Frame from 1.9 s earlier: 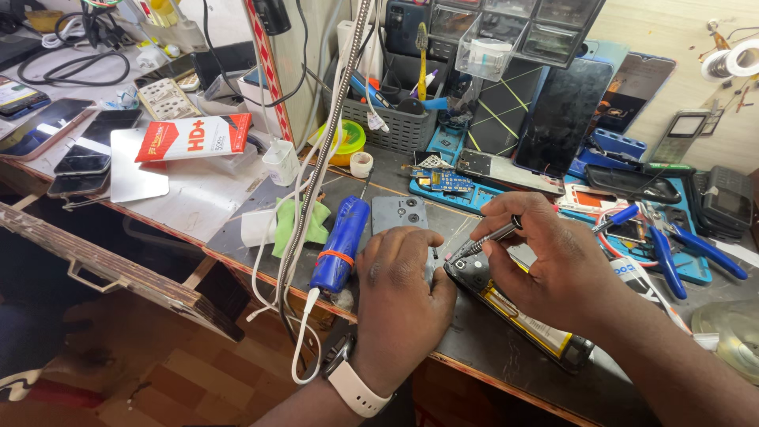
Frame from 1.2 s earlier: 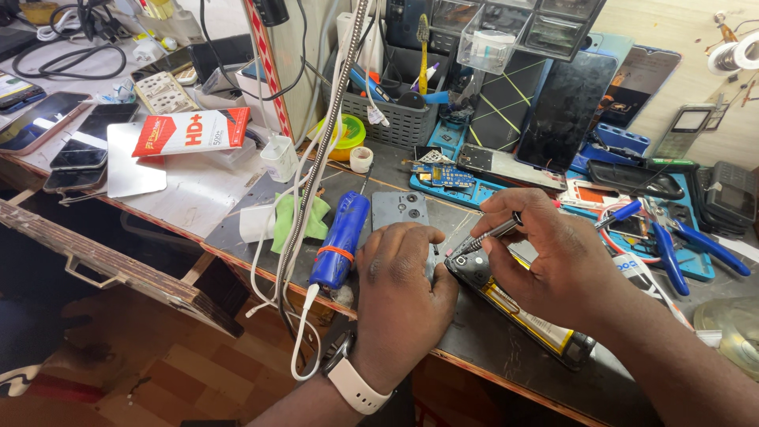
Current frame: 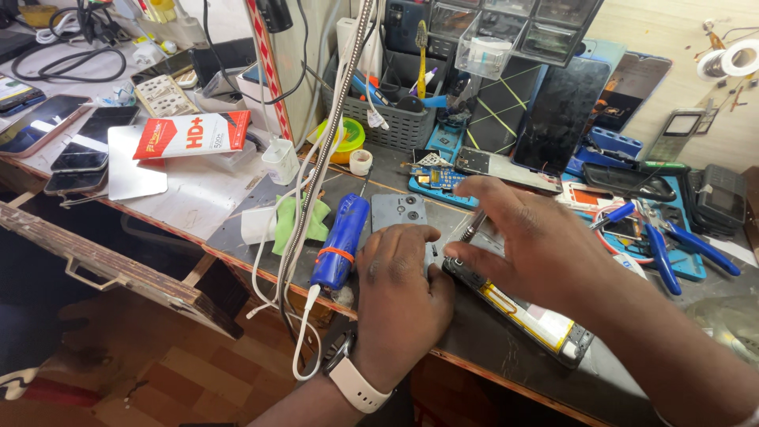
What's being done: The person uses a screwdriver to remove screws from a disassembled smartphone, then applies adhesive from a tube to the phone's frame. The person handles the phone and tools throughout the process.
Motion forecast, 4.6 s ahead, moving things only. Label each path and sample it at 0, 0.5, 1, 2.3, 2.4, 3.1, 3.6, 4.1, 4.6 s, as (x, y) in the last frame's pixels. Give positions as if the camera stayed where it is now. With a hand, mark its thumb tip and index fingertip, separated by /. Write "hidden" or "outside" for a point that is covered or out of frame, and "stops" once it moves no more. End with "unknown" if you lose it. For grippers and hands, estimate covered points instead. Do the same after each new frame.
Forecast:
silver precision screwdriver: (471, 230) (468, 229) (485, 228) (674, 334) (661, 333) (558, 200) (555, 214) (521, 236) (515, 239)
opened smartphone with yellow-edged battery: (518, 307) (516, 306) (513, 303) (520, 307) (522, 310) (478, 272) stops
left hand: (433, 271)/(435, 238) (430, 271)/(431, 232) (450, 274)/(450, 238) (516, 344)/(503, 269) (534, 366)/(543, 271) (496, 311)/(459, 257) (469, 277)/(453, 246) (459, 272)/(458, 262) (461, 274)/(454, 263)
right hand: (459, 250)/(465, 191) (447, 247)/(450, 186) (482, 232)/(486, 204) (660, 325)/(731, 298) (644, 325)/(699, 298) (546, 203)/(565, 177) (546, 218)/(564, 189) (523, 242)/(535, 204) (517, 249)/(531, 213)

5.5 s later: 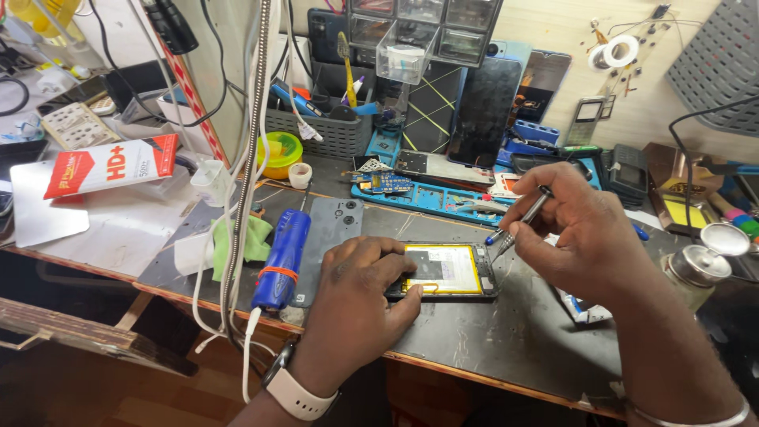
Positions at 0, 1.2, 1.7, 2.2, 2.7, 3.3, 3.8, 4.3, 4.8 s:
silver precision screwdriver: (521, 223) (518, 232) (518, 231) (517, 232) (515, 234) (513, 239) (514, 244) (522, 232) (524, 191)
right hand: (517, 231)/(522, 191) (516, 239)/(521, 208) (515, 240)/(519, 206) (513, 241)/(516, 214) (514, 241)/(516, 214) (494, 246)/(514, 215) (494, 259)/(511, 213) (498, 254)/(513, 205) (515, 204)/(531, 177)

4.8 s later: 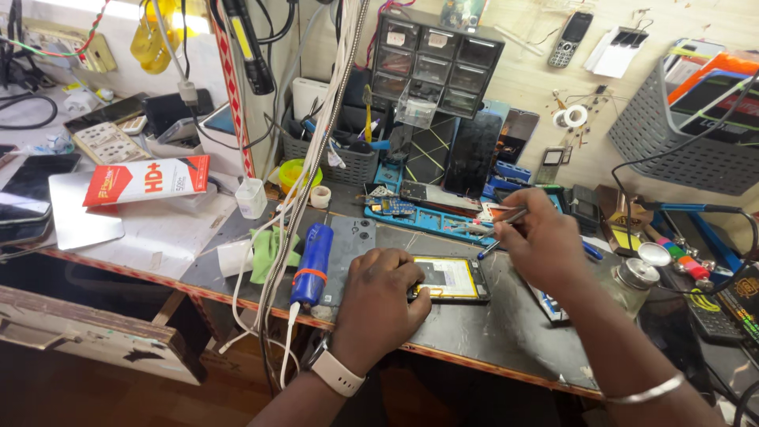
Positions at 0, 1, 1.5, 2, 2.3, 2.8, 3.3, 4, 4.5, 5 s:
silver precision screwdriver: (506, 217) (479, 277) (478, 278) (482, 279) (480, 279) (480, 279) (518, 256) (505, 246) (494, 243) (495, 246)
left hand: (425, 291)/(416, 283) (428, 287)/(419, 281) (426, 286)/(420, 283) (424, 286)/(420, 280) (425, 288)/(419, 283) (426, 287)/(420, 282) (435, 309)/(425, 280) stops
right hand: (500, 227)/(512, 206) (472, 285)/(487, 263) (473, 284)/(489, 263) (478, 285)/(494, 263) (477, 285)/(494, 263) (478, 284)/(494, 263) (512, 260)/(537, 222) (502, 251)/(514, 215) (484, 252)/(491, 214) (488, 251)/(494, 211)

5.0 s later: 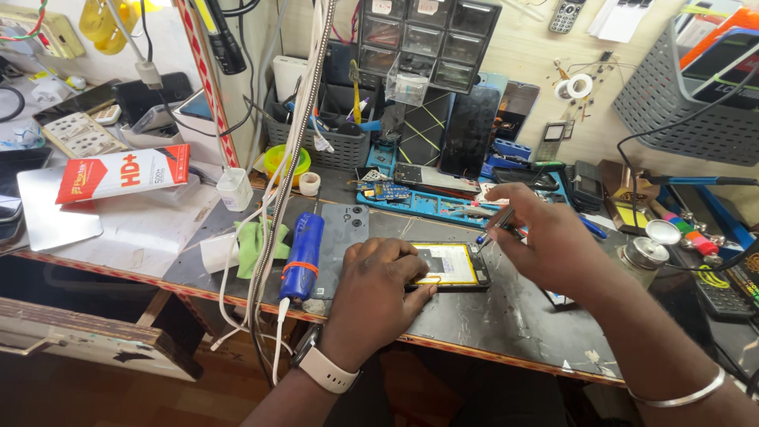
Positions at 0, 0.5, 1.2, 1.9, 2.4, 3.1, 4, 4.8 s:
silver precision screwdriver: (495, 229) (498, 226) (459, 200) (459, 206) (487, 243) (482, 270) (482, 270) (543, 274)
left hand: (433, 292)/(422, 272) (433, 291)/(422, 272) (435, 289)/(421, 270) (424, 276)/(412, 266) (423, 269)/(409, 246) (425, 276)/(422, 273) (425, 274)/(423, 270) (418, 271)/(417, 269)
right hand: (487, 234)/(493, 192) (491, 232)/(501, 194) (451, 207)/(464, 190) (450, 211)/(461, 202) (486, 246)/(495, 236) (487, 272)/(495, 264) (486, 273)/(495, 263) (539, 277)/(570, 249)

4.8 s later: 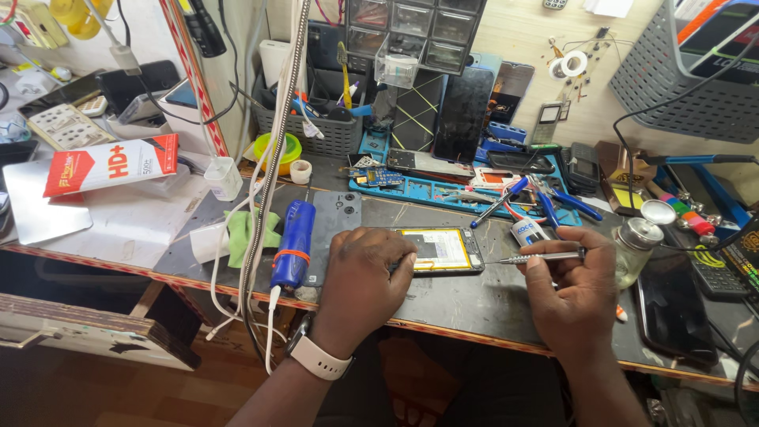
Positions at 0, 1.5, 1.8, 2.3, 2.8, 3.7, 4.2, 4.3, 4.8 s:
silver precision screwdriver: (537, 257) (501, 239) (504, 243) (510, 244) (507, 326) hidden hidden hidden hidden
right hand: (534, 261)/(564, 231) (489, 249)/(497, 204) (492, 254)/(496, 212) (501, 250)/(518, 233) (505, 263)/(528, 244) outside/(394, 422) (579, 399)/(594, 400) (596, 405)/(612, 405) (675, 392)/(693, 383)

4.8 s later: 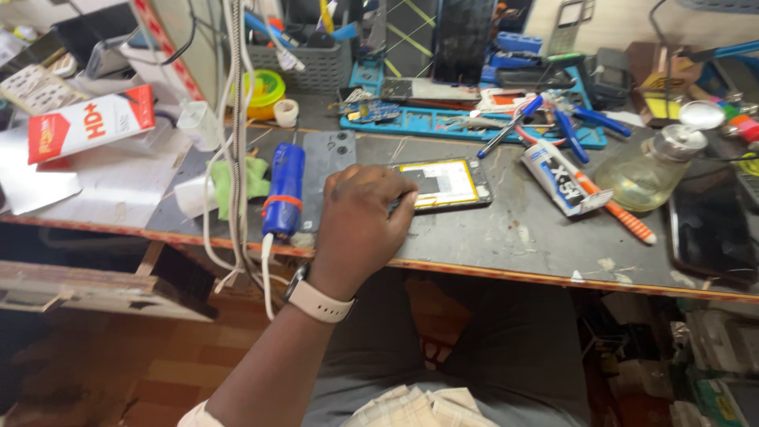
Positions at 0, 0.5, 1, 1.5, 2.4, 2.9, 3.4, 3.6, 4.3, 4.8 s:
silver precision screwdriver: hidden hidden (539, 194) (535, 176) (507, 166) (512, 164) (502, 167) (502, 170) (479, 188) (473, 190)
left hand: (413, 196)/(411, 193) (415, 197)/(414, 193) (413, 200)/(413, 198) (414, 202)/(413, 198) (414, 201)/(414, 197) (413, 200)/(413, 198) (415, 206)/(415, 196) (411, 209)/(413, 199) (418, 205)/(417, 200) (420, 213)/(415, 204)
right hand: (704, 314)/(724, 305) (667, 237)/(671, 197) (533, 200)/(540, 189) (538, 178)/(560, 130) (500, 176)/(508, 136) (497, 176)/(504, 141) (492, 183)/(491, 130) (489, 188)/(497, 130) (477, 202)/(506, 154) (471, 202)/(498, 161)

